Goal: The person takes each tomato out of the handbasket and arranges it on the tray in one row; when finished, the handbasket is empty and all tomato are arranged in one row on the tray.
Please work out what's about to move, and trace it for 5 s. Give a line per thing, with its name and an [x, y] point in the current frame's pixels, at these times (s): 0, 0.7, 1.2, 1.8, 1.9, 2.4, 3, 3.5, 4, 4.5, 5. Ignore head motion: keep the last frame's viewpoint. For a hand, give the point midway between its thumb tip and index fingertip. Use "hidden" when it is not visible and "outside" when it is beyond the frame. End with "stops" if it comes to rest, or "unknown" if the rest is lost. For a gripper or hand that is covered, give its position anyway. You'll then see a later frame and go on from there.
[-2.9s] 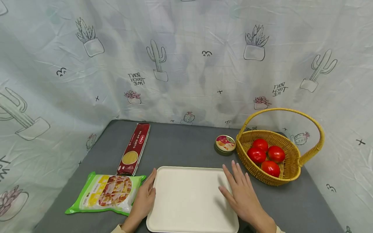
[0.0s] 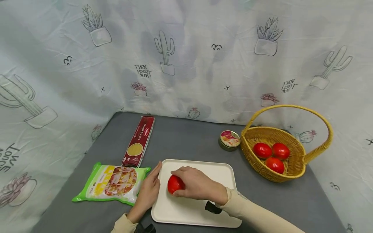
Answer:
red tomato: [281, 151] [281, 151] [281, 151] [281, 151] [281, 150] [281, 149] [286, 135] [221, 158] [191, 182] stops
right hand: [171, 185] [167, 180] [232, 138] unknown

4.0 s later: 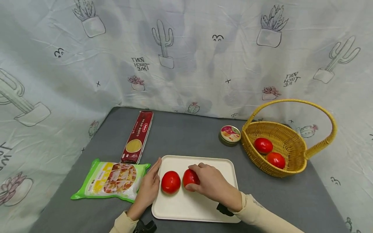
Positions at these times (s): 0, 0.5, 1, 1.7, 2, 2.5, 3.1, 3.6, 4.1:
red tomato: [263, 146] [263, 146] [263, 146] [263, 146] [263, 145] [266, 137] [237, 151] [212, 183] [211, 183]
right hand: [186, 180] [185, 179] [218, 149] [260, 140] [259, 142] [261, 136] [233, 153] [208, 186] [208, 184]

